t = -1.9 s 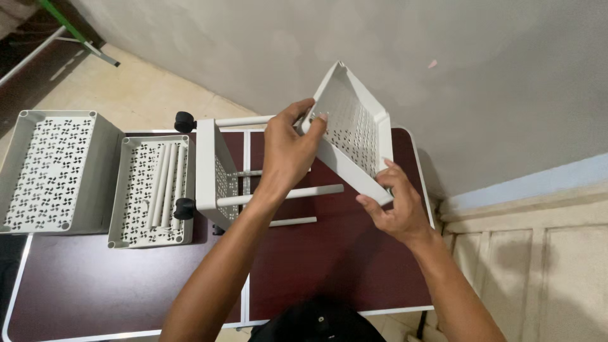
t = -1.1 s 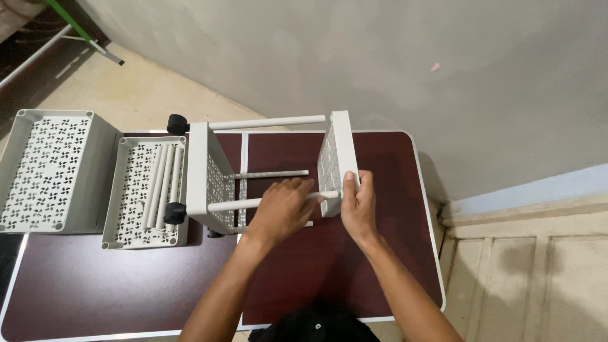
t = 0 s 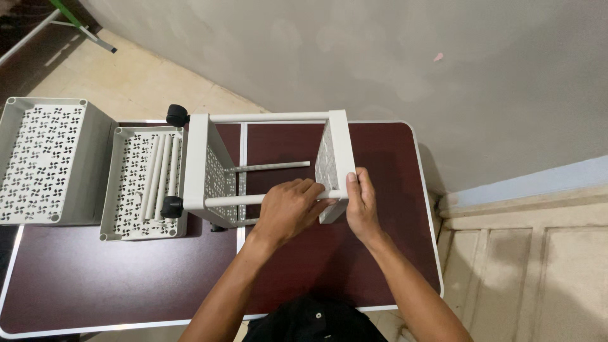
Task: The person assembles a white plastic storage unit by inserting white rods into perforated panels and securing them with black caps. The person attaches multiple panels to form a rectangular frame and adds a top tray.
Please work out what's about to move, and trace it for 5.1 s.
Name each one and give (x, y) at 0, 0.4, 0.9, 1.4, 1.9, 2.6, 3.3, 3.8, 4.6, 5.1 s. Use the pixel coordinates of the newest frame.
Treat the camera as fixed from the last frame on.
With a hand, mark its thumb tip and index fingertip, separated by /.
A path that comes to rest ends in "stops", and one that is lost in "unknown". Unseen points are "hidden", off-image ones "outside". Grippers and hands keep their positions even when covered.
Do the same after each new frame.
white perforated tray panel: (333, 163) (337, 166) (334, 162) (336, 154) (338, 164) (334, 166) (340, 183) (340, 177) stops
white wheeled cart frame: (230, 171) (230, 173) (226, 170) (221, 168) (224, 174) (229, 174) (234, 184) (234, 185) (240, 185) (243, 181)
left hand: (333, 203)/(318, 198) (333, 192)/(321, 189) (306, 130)/(291, 115) (309, 111)/(288, 114) (317, 123)/(298, 122) (323, 216)/(302, 196) (326, 225)/(305, 221) (329, 225)/(312, 219) (307, 273)/(287, 258) (234, 235)/(226, 229)
right hand: (352, 176)/(343, 181) (347, 180)/(344, 151) (341, 141)/(346, 114) (338, 127)/(345, 100) (337, 139)/(349, 110) (350, 186)/(340, 179) (355, 187)/(341, 190) (356, 187)/(345, 190) (335, 243)/(347, 217) (327, 236)/(331, 232)

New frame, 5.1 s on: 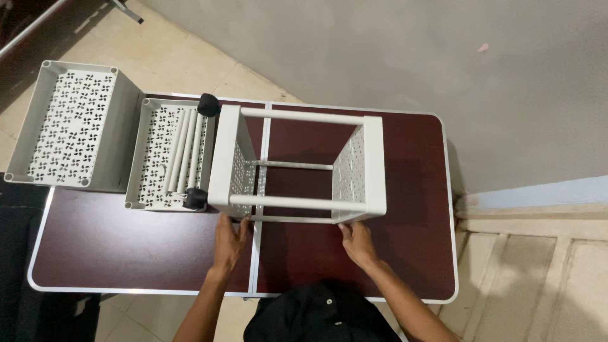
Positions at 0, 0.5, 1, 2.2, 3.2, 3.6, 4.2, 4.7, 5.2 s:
white perforated tray panel: (361, 169) (373, 142) (357, 163) (369, 148) (364, 149) (364, 153) (361, 155) (357, 155) (357, 141)
white wheeled cart frame: (261, 163) (274, 141) (276, 163) (273, 149) (271, 142) (270, 138) (262, 137) (258, 129) (258, 131)
left hand: (248, 217)/(240, 210) (247, 175)/(231, 187) (255, 172)/(241, 182) (250, 164)/(222, 137) (354, 111)/(353, 101) (357, 110)/(356, 100) (341, 112)/(313, 105) (342, 116)/(315, 108) (339, 102)/(317, 86)
right hand: (340, 226)/(344, 222) (374, 194)/(370, 189) (365, 190)/(362, 183) (374, 147)/(389, 116) (359, 142)/(386, 99) (359, 145)/(382, 101) (422, 69)/(363, 67) (395, 62)/(351, 65) (391, 121)/(384, 105)

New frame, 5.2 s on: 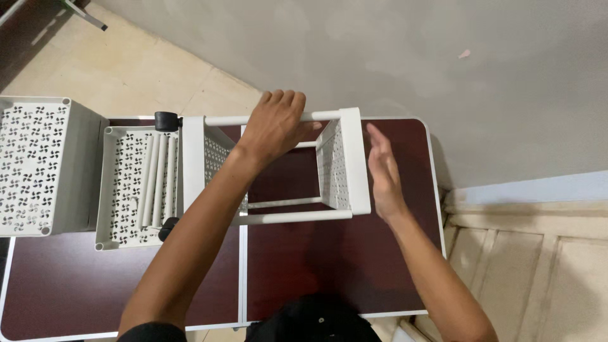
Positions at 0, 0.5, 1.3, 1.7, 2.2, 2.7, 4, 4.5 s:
white perforated tray panel: (344, 161) (345, 164) (344, 168) (342, 166) (338, 163) (367, 136) (315, 164) (325, 176)
white wheeled cart frame: (236, 169) (246, 172) (243, 175) (240, 166) (238, 173) (255, 165) (307, 224) (311, 236)
left hand: (322, 126)/(298, 108) (339, 223)/(330, 212) (332, 223)/(308, 217) (336, 222)/(310, 214) (342, 219)/(318, 213) (358, 200)/(326, 196) (235, 220)/(244, 211) (241, 223)/(249, 210)
right hand: (378, 149)/(370, 125) (348, 220)/(374, 174) (393, 172)/(367, 131) (383, 160)/(361, 126) (355, 161)/(359, 127) (388, 198)/(374, 175) (415, 198)/(393, 179) (423, 205)/(397, 187)

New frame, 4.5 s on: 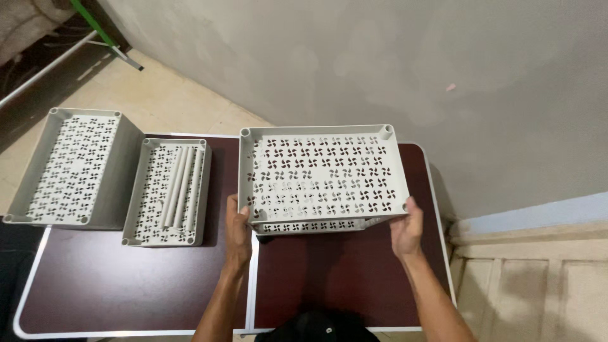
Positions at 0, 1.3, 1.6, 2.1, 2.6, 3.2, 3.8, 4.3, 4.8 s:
white perforated tray panel: (323, 175) (322, 175) (326, 167) (303, 133) (292, 146) (354, 175) (344, 176) stops
white wheeled cart frame: (309, 225) (302, 230) (300, 224) (292, 229) (293, 218) (278, 178) (271, 177) (263, 180) (265, 178)
left hand: (245, 205)/(254, 199) (191, 155)/(220, 150) (221, 232)/(243, 214) (226, 185)/(235, 213) (234, 187)/(221, 181) (270, 228)/(244, 213) (251, 221)/(236, 212) (243, 229)/(232, 214) (175, 222)/(174, 221)
right hand: (411, 197)/(389, 184) (413, 154)/(385, 150) (411, 220)/(392, 197) (373, 174)/(361, 197) (345, 183)/(352, 170) (300, 240)/(295, 244) (342, 228)/(337, 206) (335, 227)/(333, 208) (341, 233)/(335, 206)

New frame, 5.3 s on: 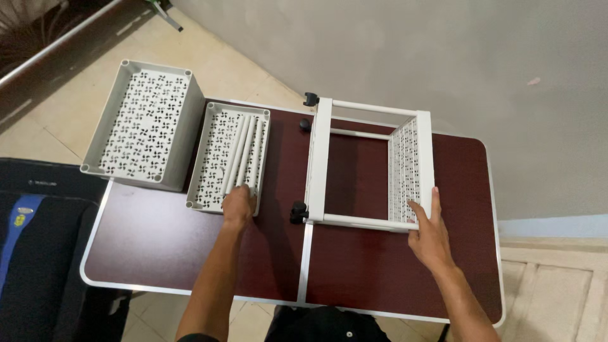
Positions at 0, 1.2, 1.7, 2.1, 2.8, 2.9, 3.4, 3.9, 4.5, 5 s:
white perforated tray panel: (411, 171) (419, 173) (419, 173) (427, 174) (420, 168) (413, 167) (428, 184) (422, 175) (428, 182) (432, 180)
white wheeled cart frame: (340, 163) (345, 167) (345, 167) (349, 167) (343, 160) (337, 160) (335, 162) (327, 162) (335, 169) (337, 170)
white plastic rod: (255, 158) (419, 212) (430, 209) (425, 224) (423, 223) (418, 231) (437, 217) (484, 159) (468, 158) (457, 155)
left hand: (251, 194)/(245, 193) (364, 218)/(368, 206) (338, 228)/(314, 194) (325, 230)/(319, 203) (323, 226)/(298, 198) (322, 226)/(311, 215) (319, 197)/(299, 183) (311, 158)/(293, 163) (402, 157)/(398, 123) (417, 156)/(420, 128)
right hand: (415, 231)/(410, 202) (467, 207)/(465, 193) (486, 208)/(481, 199) (479, 213)/(480, 204) (477, 214)/(478, 208) (471, 214)/(468, 206) (502, 181)/(493, 168) (563, 164)/(556, 160) (532, 163)/(528, 164) (511, 159)/(505, 161)

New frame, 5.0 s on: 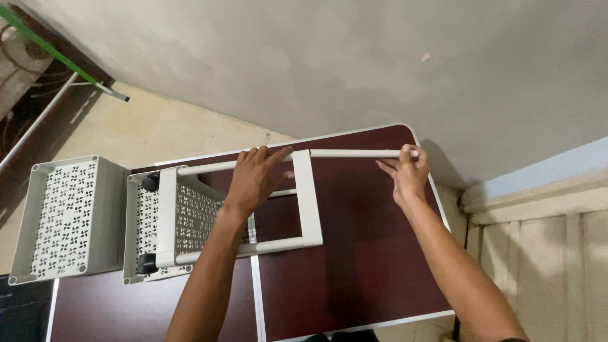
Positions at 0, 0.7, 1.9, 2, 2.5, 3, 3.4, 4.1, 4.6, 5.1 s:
white perforated tray panel: (307, 198) (297, 204) (292, 206) (294, 211) (296, 214) (296, 217) (301, 217) (300, 219) (303, 218) (274, 222)
white wheeled cart frame: (207, 214) (196, 222) (193, 224) (191, 229) (192, 239) (196, 234) (200, 235) (196, 238) (197, 234) (182, 245)
white plastic rod: (364, 153) (357, 153) (349, 156) (351, 158) (357, 144) (350, 161) (355, 161) (357, 162) (357, 157) (357, 157)
left hand: (293, 176)/(289, 148) (284, 167)/(286, 153) (295, 168)/(285, 162) (298, 169)/(288, 159) (299, 170)/(292, 160) (302, 174)/(292, 165) (304, 175)/(294, 170) (302, 178)/(293, 174) (309, 173)/(298, 165) (135, 176)/(141, 182)
right hand: (407, 147)/(406, 148) (392, 144)/(397, 145) (361, 161)/(360, 152) (368, 164)/(366, 147) (380, 153)/(373, 137) (354, 169)/(353, 155) (350, 162)/(355, 163) (348, 168)/(348, 166) (336, 180)/(328, 152) (286, 223)/(281, 196)

